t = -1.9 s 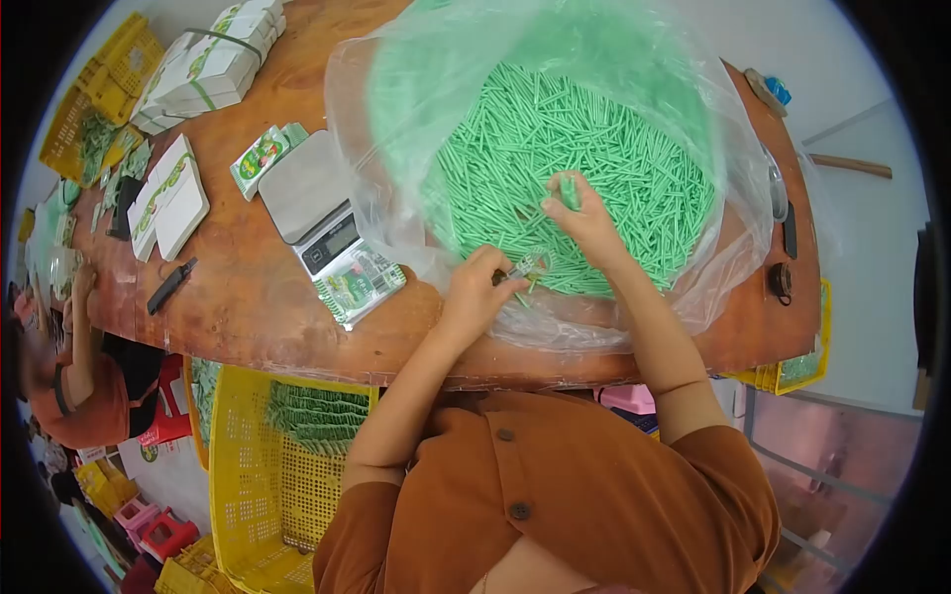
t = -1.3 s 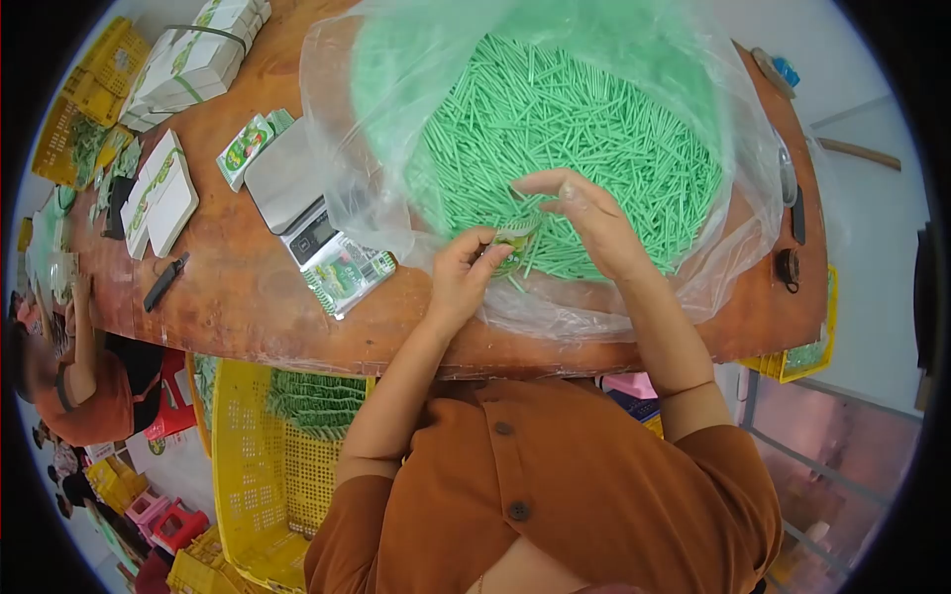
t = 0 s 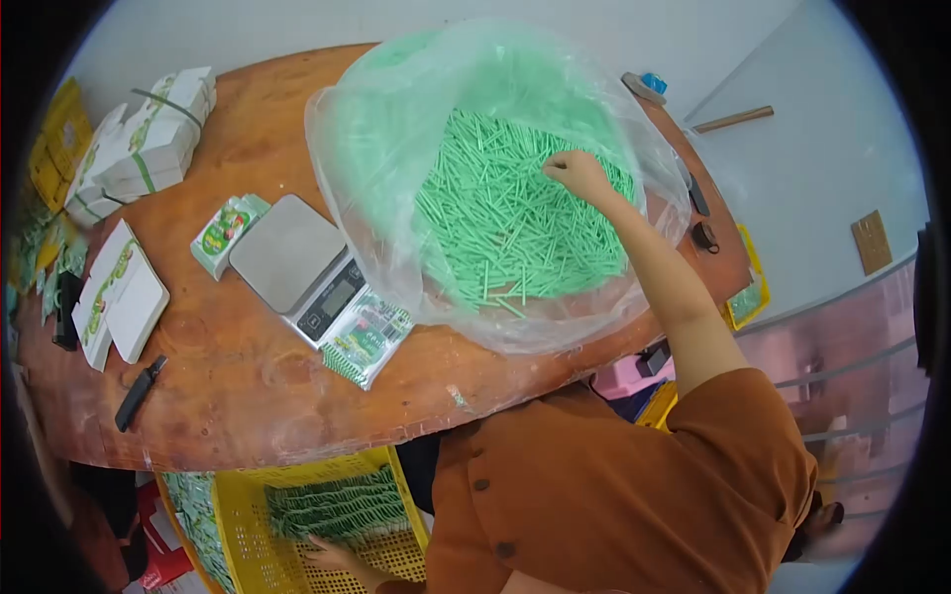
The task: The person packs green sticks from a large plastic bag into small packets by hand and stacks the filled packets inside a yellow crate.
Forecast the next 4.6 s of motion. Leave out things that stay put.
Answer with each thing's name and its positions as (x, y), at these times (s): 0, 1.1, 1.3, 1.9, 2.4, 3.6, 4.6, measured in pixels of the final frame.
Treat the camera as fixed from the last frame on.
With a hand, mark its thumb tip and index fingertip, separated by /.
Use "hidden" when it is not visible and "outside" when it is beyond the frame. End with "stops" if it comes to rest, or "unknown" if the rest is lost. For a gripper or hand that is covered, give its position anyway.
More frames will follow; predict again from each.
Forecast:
small green printed packet: (367, 337) (367, 337) (367, 337) (427, 343) (508, 299) (298, 529) hidden
bunch of green sticks: hidden (566, 191) (532, 210) (533, 216) (576, 223) hidden hidden
left hand: (308, 534)/(300, 551) (598, 231)/(589, 170) (399, 346)/(376, 319) (418, 356)/(421, 347) (515, 308)/(501, 307) (312, 535)/(305, 541) (287, 534)/(248, 528)
right hand: (546, 170)/(549, 168) (565, 207)/(556, 193) (527, 211)/(525, 194) (514, 225)/(513, 230) (554, 226)/(533, 245) (459, 402)/(450, 400) (535, 174)/(533, 159)

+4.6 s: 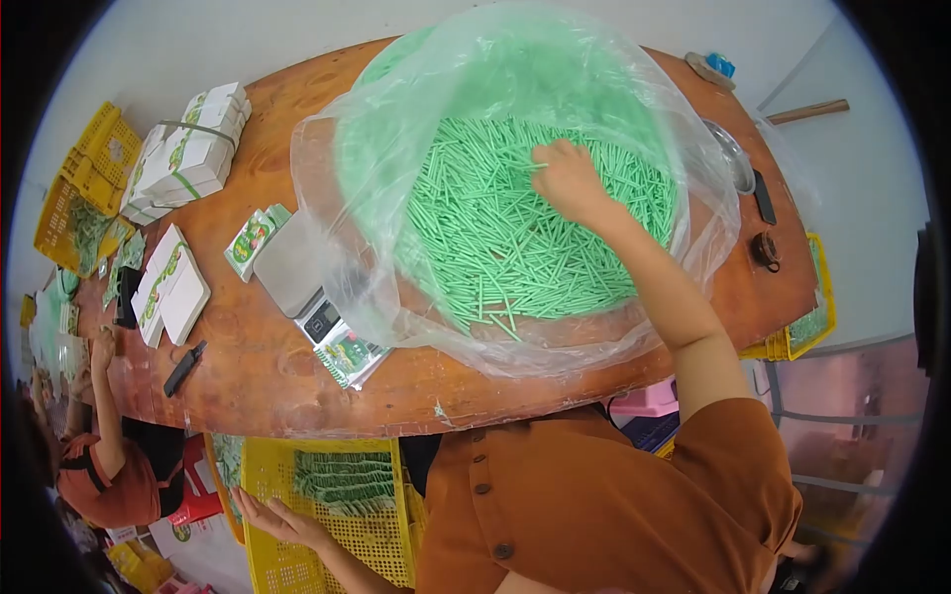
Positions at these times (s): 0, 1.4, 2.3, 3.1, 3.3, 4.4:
small green printed packet: (354, 352) (354, 352) (370, 359) (501, 291) (491, 282) (485, 261)
bunch of green sticks: (535, 160) (543, 185) (561, 209) (545, 224) (499, 258) hidden
left hand: (265, 496)/(239, 486) (555, 172)/(516, 130) (364, 370)/(361, 352) (502, 311)/(479, 305) (494, 296)/(483, 293) (453, 288)/(465, 262)
right hand: (542, 181)/(539, 165) (540, 201)/(538, 182) (554, 212)/(555, 204) (520, 218)/(512, 225) (495, 266)/(482, 249) (488, 273)/(473, 259)

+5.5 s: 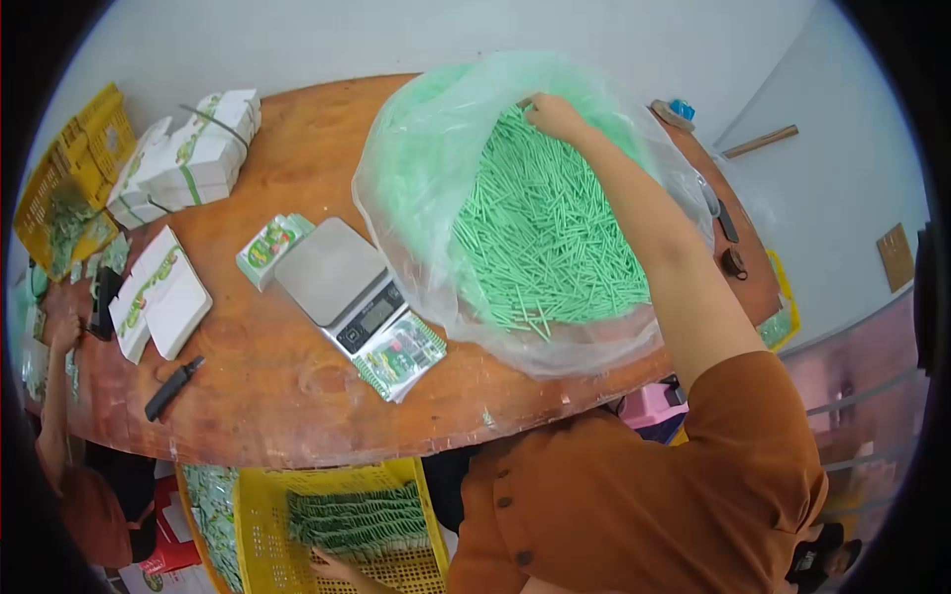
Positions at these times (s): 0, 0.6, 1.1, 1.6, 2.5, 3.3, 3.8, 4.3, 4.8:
small green printed packet: (400, 355) (400, 355) (400, 355) (399, 355) (540, 319) (513, 292) (511, 292) (527, 270) (298, 547)
bunch of green sticks: (525, 107) (536, 170) (575, 220) (580, 223) (597, 236) hidden hidden hidden hidden
left hand: (315, 548)/(309, 562) (355, 519)/(316, 503) (590, 210)/(559, 172) (445, 369)/(428, 357) (554, 319)/(537, 312) (534, 300)/(525, 276) (518, 285)/(517, 270) (509, 293)/(514, 268) (293, 557)/(281, 552)
right hand: (521, 123)/(523, 124) (534, 177)/(542, 179) (580, 234)/(575, 225) (574, 225)/(572, 211) (593, 218)/(590, 243) (532, 217)/(530, 202) (564, 228)/(570, 217) (559, 268)/(553, 255) (456, 439)/(440, 431)

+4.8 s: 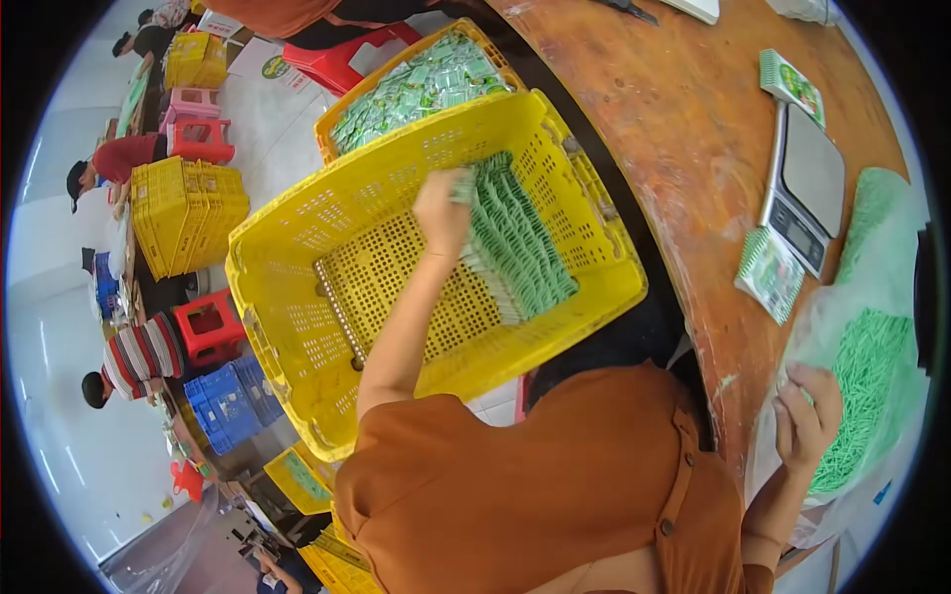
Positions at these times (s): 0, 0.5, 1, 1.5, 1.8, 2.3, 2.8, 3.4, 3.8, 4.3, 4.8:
small green printed packet: (771, 273) (771, 273) (771, 273) (771, 273) (771, 273) (771, 273) (766, 284) (799, 413) (817, 414) (822, 387) (857, 413)
bunch of green sticks: hidden hidden (878, 380) (855, 386) (849, 397) (849, 414) (849, 432) (852, 459) hidden hidden hidden
left hand: (462, 189)/(466, 174) (465, 198)/(447, 194) (493, 161)/(478, 142) (789, 367)/(791, 347) (869, 421)/(893, 394) unknown
right hand: (772, 399)/(784, 385) (832, 395)/(861, 362) (879, 372)/(876, 378) (857, 399)/(860, 393) (846, 411)/(849, 405) (865, 428)/(873, 416) (852, 417)/(846, 410) (866, 447)/(863, 429) (822, 437)/(839, 418) (861, 426)/(866, 423) (855, 434)/(863, 431)

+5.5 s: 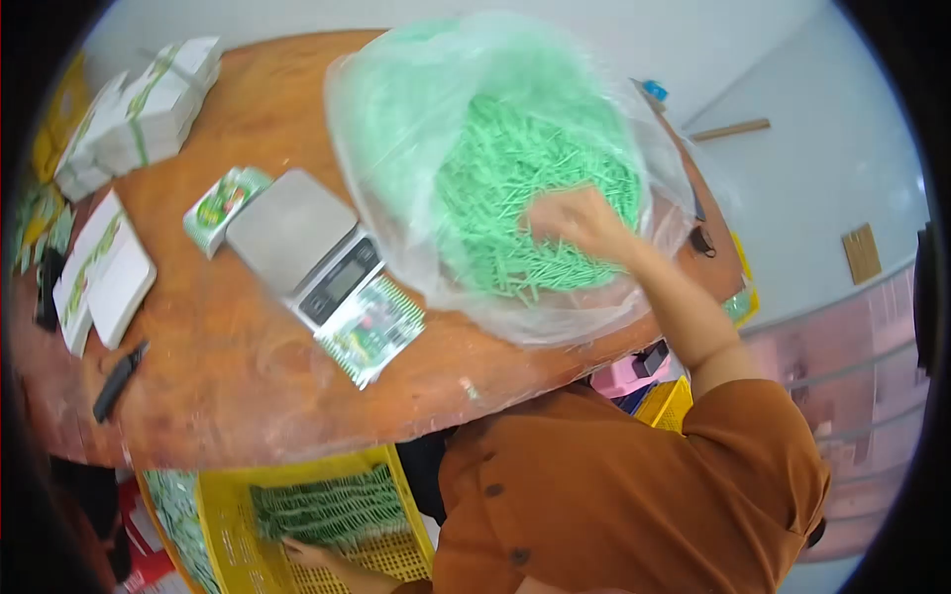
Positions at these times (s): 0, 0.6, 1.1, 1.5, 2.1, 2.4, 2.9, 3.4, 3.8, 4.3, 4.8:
small green printed packet: (370, 330) (370, 330) (370, 330) (370, 330) (400, 343) (404, 341) (526, 264) (536, 243) (359, 452) (272, 522) hidden
bunch of green sticks: hidden (525, 125) (532, 141) (539, 156) (550, 184) (562, 183) (593, 203) hidden hidden hidden hidden
left hand: (285, 534)/(281, 538) (254, 538)/(233, 542) (577, 192)/(555, 145) (575, 220)/(541, 160) (398, 363)/(398, 335) (401, 359)/(405, 340) (529, 271)/(518, 269) (545, 258)/(535, 234) (359, 469)/(336, 468) (283, 528)/(279, 539) (254, 548)/(237, 555)
right hand: (531, 222)/(523, 223) (523, 134)/(535, 138) (555, 215)/(552, 205) (551, 183)/(546, 158) (541, 190)/(527, 176) (551, 187)/(547, 181) (586, 178)/(572, 203) (563, 223)/(563, 209) (551, 262)/(536, 183) (544, 234)/(539, 228) (497, 122)/(507, 118)

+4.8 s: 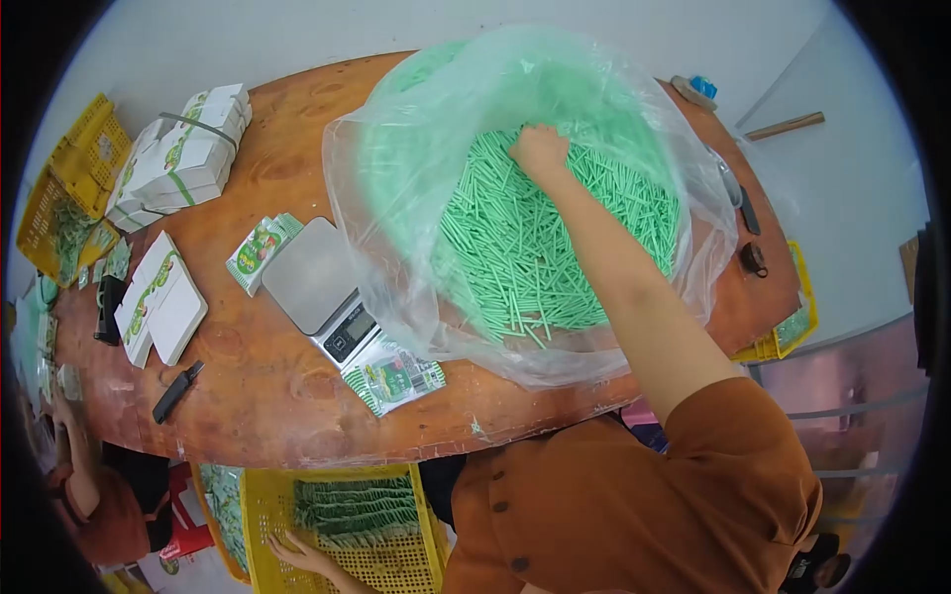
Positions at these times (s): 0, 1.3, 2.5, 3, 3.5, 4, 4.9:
small green printed packet: (392, 376) (392, 376) (408, 382) (545, 297) (537, 300) (526, 275) (296, 542)
bunch of green sticks: (514, 141) hidden (573, 221) (592, 240) hidden hidden hidden
left hand: (284, 533)/(268, 537) (587, 199)/(559, 157) (399, 401)/(402, 389) (546, 312)/(526, 309) (531, 301)/(532, 288) (513, 286)/(515, 269) (297, 549)/(284, 542)
right hand: (516, 150)/(527, 143) (568, 232)/(565, 229) (556, 225)/(556, 226) (581, 216)/(567, 241) (558, 262)/(547, 245) (583, 231)/(582, 227) (447, 453)/(434, 455)

